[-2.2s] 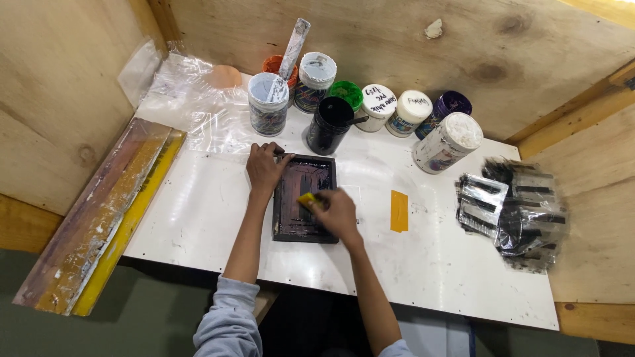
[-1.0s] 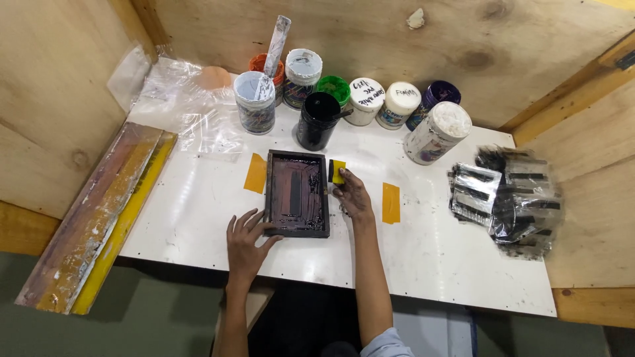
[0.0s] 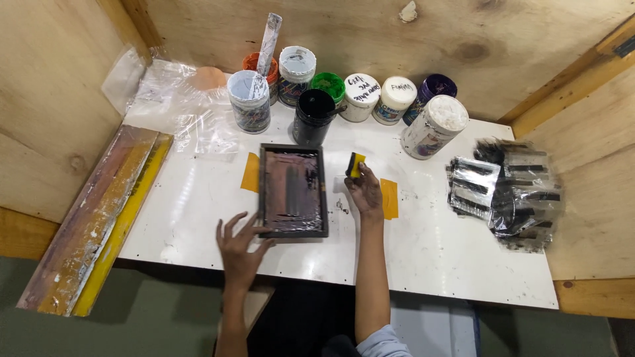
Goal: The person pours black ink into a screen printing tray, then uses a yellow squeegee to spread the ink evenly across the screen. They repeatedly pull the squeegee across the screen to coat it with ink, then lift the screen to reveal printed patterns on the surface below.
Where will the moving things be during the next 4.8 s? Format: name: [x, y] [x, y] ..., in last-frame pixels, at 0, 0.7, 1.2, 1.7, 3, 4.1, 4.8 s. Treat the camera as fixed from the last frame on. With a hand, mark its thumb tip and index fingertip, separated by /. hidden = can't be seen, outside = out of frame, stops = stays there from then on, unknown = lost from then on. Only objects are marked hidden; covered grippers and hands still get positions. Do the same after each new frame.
black screen printing frame: [293, 191] [318, 191] stops
small yellow squeegee: [355, 166] [357, 164] [320, 171] [316, 172] [315, 170] [314, 206] [351, 183]
left hand: [275, 241]/[268, 227] [303, 234]/[294, 219] [306, 235]/[298, 226] [305, 236]/[296, 223] [305, 237]/[295, 219] [303, 237]/[295, 229] [301, 235]/[292, 226]
right hand: [362, 166]/[361, 164] [358, 162]/[359, 159] [322, 175]/[324, 170] [319, 173]/[320, 171] [319, 169]/[316, 168] [324, 209]/[315, 205] [353, 186]/[357, 181]

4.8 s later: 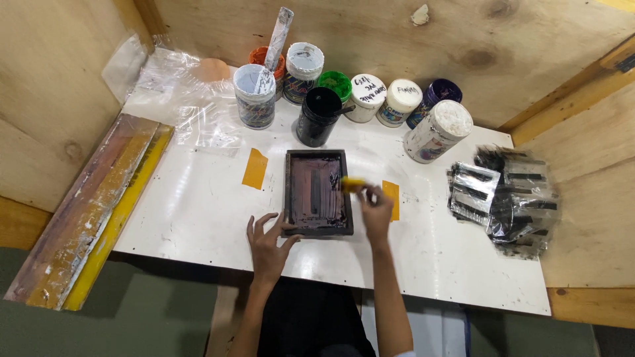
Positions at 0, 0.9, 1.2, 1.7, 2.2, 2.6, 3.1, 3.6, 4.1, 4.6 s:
black screen printing frame: [319, 192] [336, 192] [340, 191] [340, 192] [340, 192] [341, 192] [343, 192] [344, 193] [350, 192] [244, 185]
small yellow squeegee: [352, 184] [416, 172] [384, 165] [344, 171] [338, 169] [336, 172] [337, 200] [338, 218] [418, 181] [294, 209]
left hand: [300, 235]/[292, 226] [322, 236]/[313, 222] [327, 232]/[320, 223] [331, 234]/[324, 226] [331, 234]/[323, 227] [331, 234]/[323, 227] [331, 234]/[324, 227] [332, 235]/[323, 228] [330, 234]/[322, 222] [237, 238]/[223, 232]
right hand: [355, 188]/[358, 184] [419, 174]/[418, 171] [384, 166]/[386, 161] [350, 174]/[348, 169] [344, 169]/[339, 167] [343, 173]/[337, 171] [347, 203]/[338, 198] [346, 224]/[340, 217] [422, 184]/[423, 177] [302, 212]/[302, 201]

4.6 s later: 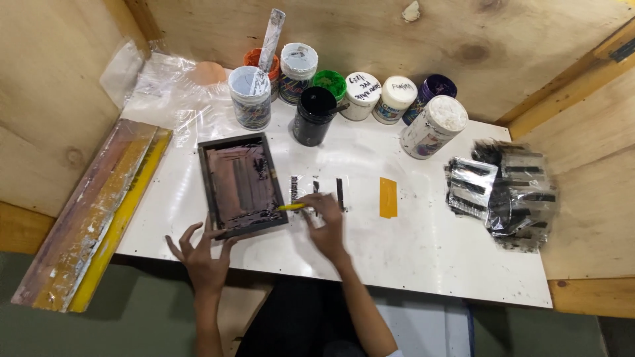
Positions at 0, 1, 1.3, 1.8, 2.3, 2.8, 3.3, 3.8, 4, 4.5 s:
small yellow squeegee: [292, 207] [254, 222] stops
clear plastic sheet with black stripes: [317, 188] [317, 188] [317, 188] [315, 195] [363, 178] [484, 180] [474, 185] stops
left hand: [236, 238]/[223, 232] [226, 237]/[213, 230] [226, 240]/[215, 237] [226, 238]/[216, 237] [227, 242]/[213, 233] stops
right hand: [300, 210]/[299, 200] [254, 234]/[247, 218] [323, 185]/[321, 177] [327, 186]/[329, 171] [384, 171]/[382, 170] [499, 188]/[503, 188] [489, 189]/[503, 197] [488, 194]/[488, 194] [487, 194]/[490, 193] [490, 194]/[502, 197]

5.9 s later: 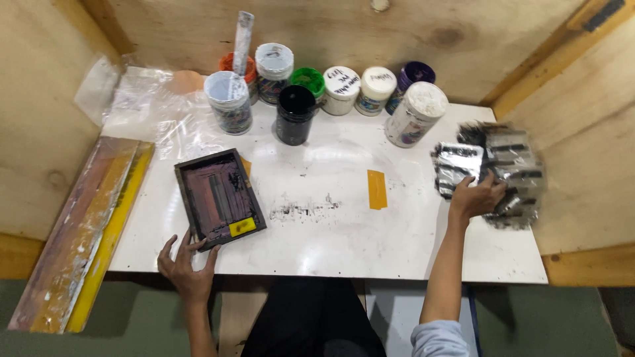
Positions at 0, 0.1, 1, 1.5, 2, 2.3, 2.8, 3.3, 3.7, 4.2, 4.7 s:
blank clear plastic sheet: hidden hidden [173, 124] [174, 159] [336, 211] [331, 216] [322, 201] [322, 199] [318, 200] [312, 214] [315, 214]
left hand: [218, 248]/[201, 242] [215, 248]/[200, 240] [179, 148]/[148, 125] [190, 150]/[166, 130] [319, 205]/[318, 191] [313, 209]/[311, 190] [329, 212]/[327, 201] [328, 208]/[323, 201] [327, 209]/[323, 200] [310, 224]/[311, 214] [222, 243]/[211, 239]
right hand: [474, 176]/[490, 172] [464, 173]/[472, 163] [417, 169]/[417, 164] [410, 169]/[409, 164] [366, 180]/[348, 167] [348, 188]/[352, 176] [349, 191]/[341, 175] [347, 193]/[336, 181] [338, 196]/[329, 186] [324, 204]/[320, 199] [316, 205]/[311, 197]

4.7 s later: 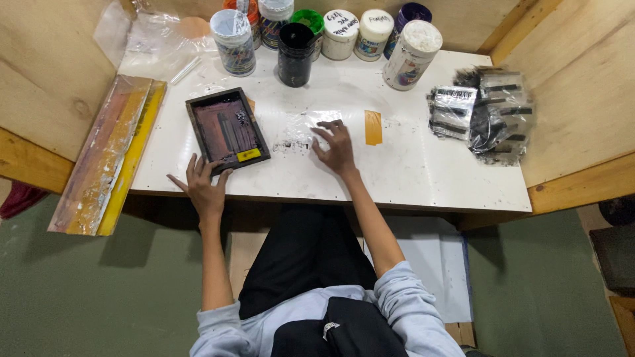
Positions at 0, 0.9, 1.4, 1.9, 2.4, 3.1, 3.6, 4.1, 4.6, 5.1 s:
black screen printing frame: [227, 131] [298, 127] [299, 127] [299, 126] [299, 126] [296, 124] [261, 118] [295, 127] stops
small yellow squeegee: [248, 155] [248, 155] [314, 155] [315, 152] [312, 147] [316, 99] [348, 103] [355, 103] [346, 105] [303, 104]
blank clear plastic sheet: [312, 129] [328, 121] [328, 121] [328, 121] [328, 121] [328, 121] [328, 121] [328, 121] [328, 121] hidden
left hand: [230, 168]/[220, 164] [292, 164]/[286, 159] [293, 164]/[285, 158] [293, 163]/[286, 157] [292, 163]/[286, 157] [287, 160]/[278, 155] [255, 161]/[243, 159] [289, 162]/[281, 156] [291, 164]/[282, 155] [265, 98]/[255, 86]
right hand: [315, 139]/[310, 130] [324, 143]/[328, 128] [308, 153]/[311, 144] [309, 159]/[310, 151] [311, 150]/[309, 143] [316, 93]/[319, 92] [353, 103]/[355, 100] [360, 104]/[361, 101] [352, 103]/[352, 101] [301, 100]/[305, 92]

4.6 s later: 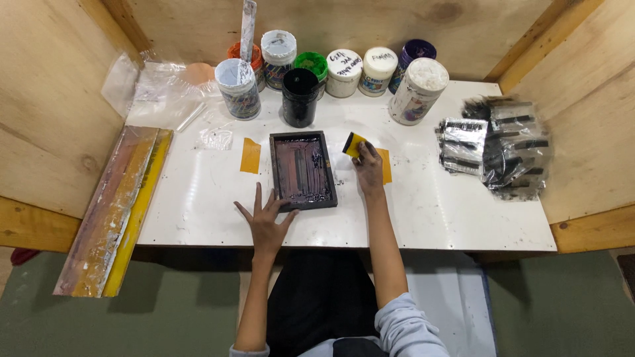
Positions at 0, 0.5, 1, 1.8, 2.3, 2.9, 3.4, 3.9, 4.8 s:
small yellow squeegee: [354, 145] [309, 147] [296, 145] [317, 147] [315, 152] [303, 156] [308, 147] [298, 143] [295, 152]
left hand: [300, 210]/[290, 202] [271, 145]/[261, 133] [278, 141]/[276, 132] [281, 139]/[280, 132] [280, 137]/[280, 131] [276, 136]/[280, 131] stops
right hand: [360, 143]/[360, 141] [308, 144]/[312, 136] [298, 145]/[295, 139] [314, 149]/[319, 143] [314, 160]/[318, 150] [301, 164]/[305, 155] [308, 144]/[312, 140] [302, 142]/[300, 138] [304, 155]/[296, 149]

